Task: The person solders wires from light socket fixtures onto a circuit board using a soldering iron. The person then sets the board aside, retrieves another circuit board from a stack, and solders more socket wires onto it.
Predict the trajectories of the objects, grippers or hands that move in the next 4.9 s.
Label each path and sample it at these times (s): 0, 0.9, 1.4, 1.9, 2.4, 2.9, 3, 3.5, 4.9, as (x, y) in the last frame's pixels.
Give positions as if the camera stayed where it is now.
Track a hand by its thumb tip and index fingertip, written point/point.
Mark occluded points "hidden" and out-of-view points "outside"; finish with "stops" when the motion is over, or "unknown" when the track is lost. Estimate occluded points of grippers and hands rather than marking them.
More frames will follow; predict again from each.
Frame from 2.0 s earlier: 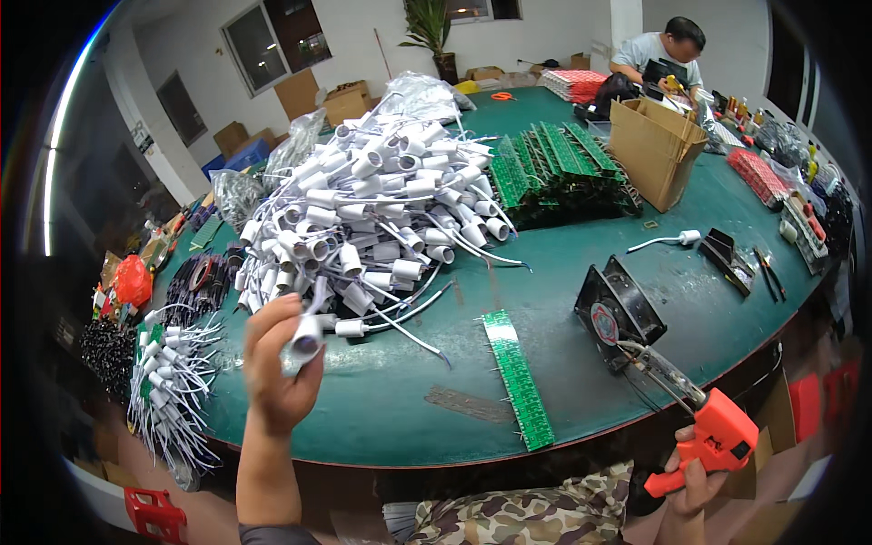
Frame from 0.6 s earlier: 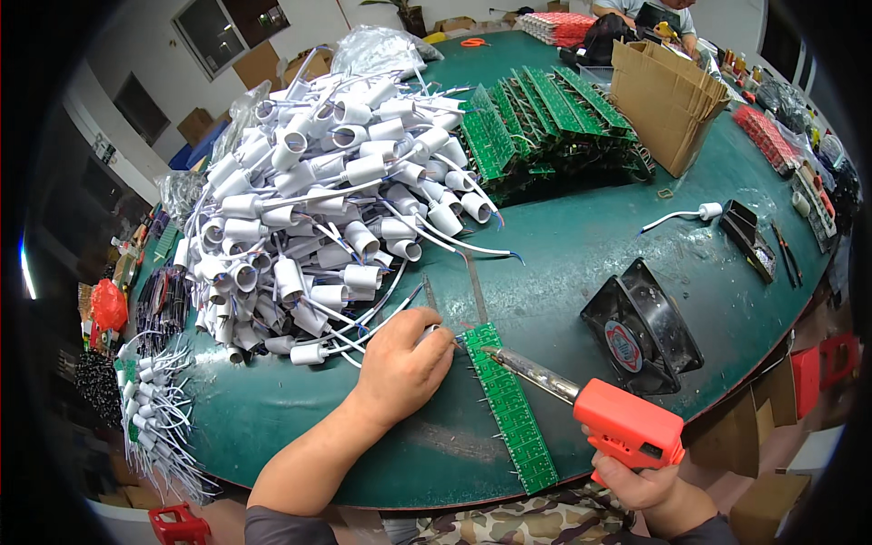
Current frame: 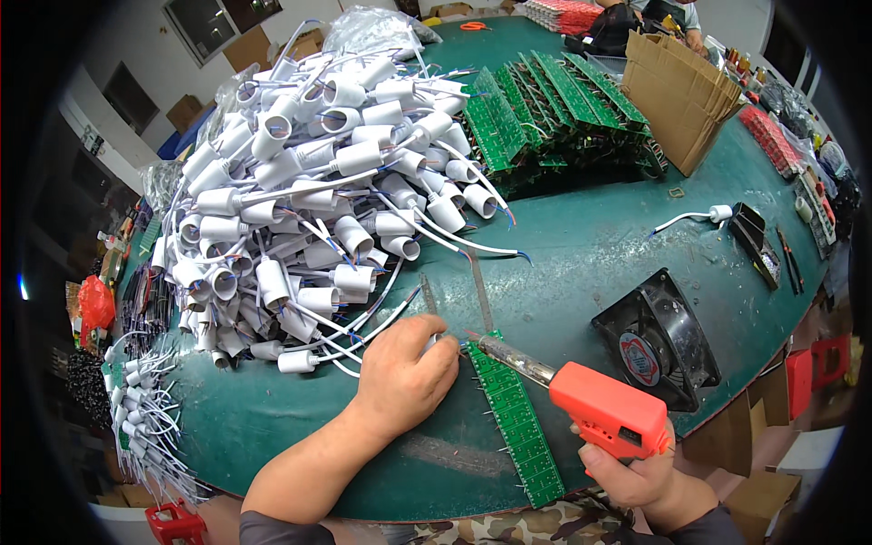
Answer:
orange-red soldering gun: (597, 402) (587, 401) (726, 429) (812, 298) (738, 451) (643, 451) (647, 438) (620, 416) (588, 400)
right hand: (589, 451)/(589, 411) (581, 453)/(579, 422) (687, 477)/(706, 421) (800, 308)/(805, 299) (705, 490)/(729, 449) (616, 498)/(622, 460) (623, 483)/(625, 447) (603, 464)/(606, 420) (571, 455)/(582, 417)

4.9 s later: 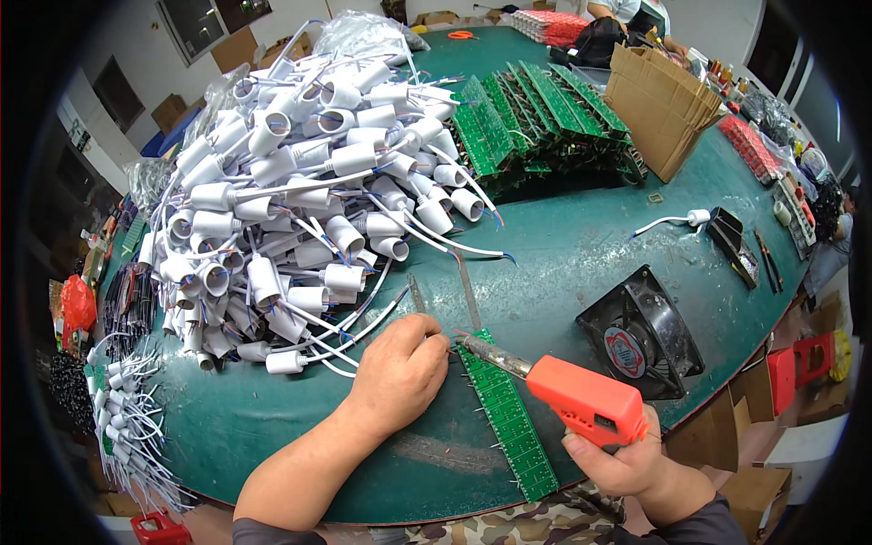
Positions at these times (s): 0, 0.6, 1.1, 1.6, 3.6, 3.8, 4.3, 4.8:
orange-red soldering gun: (575, 394) (587, 389) (590, 391) (608, 397) (591, 392) (587, 394) (577, 392) (582, 389)
right hand: (561, 448)/(570, 410) (568, 442)/(579, 403) (570, 446)/(581, 409) (584, 451)/(597, 407) (573, 445)/(584, 403) (571, 445)/(582, 403) (564, 444)/(571, 403) (563, 447)/(571, 406)

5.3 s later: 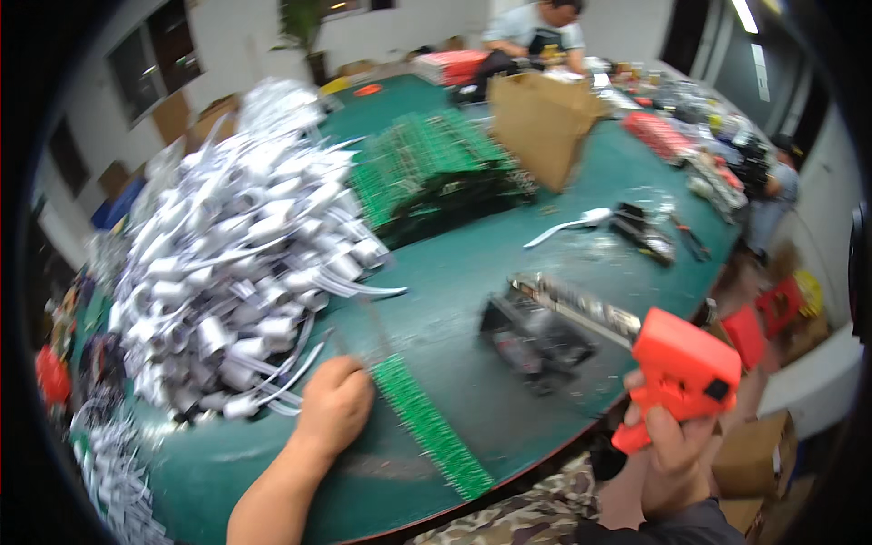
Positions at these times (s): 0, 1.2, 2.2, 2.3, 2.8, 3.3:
orange-red soldering gun: (677, 356) (497, 397) (492, 382) (495, 379) (539, 378) (555, 383)
right hand: (649, 408)/(657, 355) (495, 447)/(491, 409) (489, 430)/(482, 406) (492, 426)/(485, 402) (534, 428)/(518, 386) (559, 429)/(533, 383)

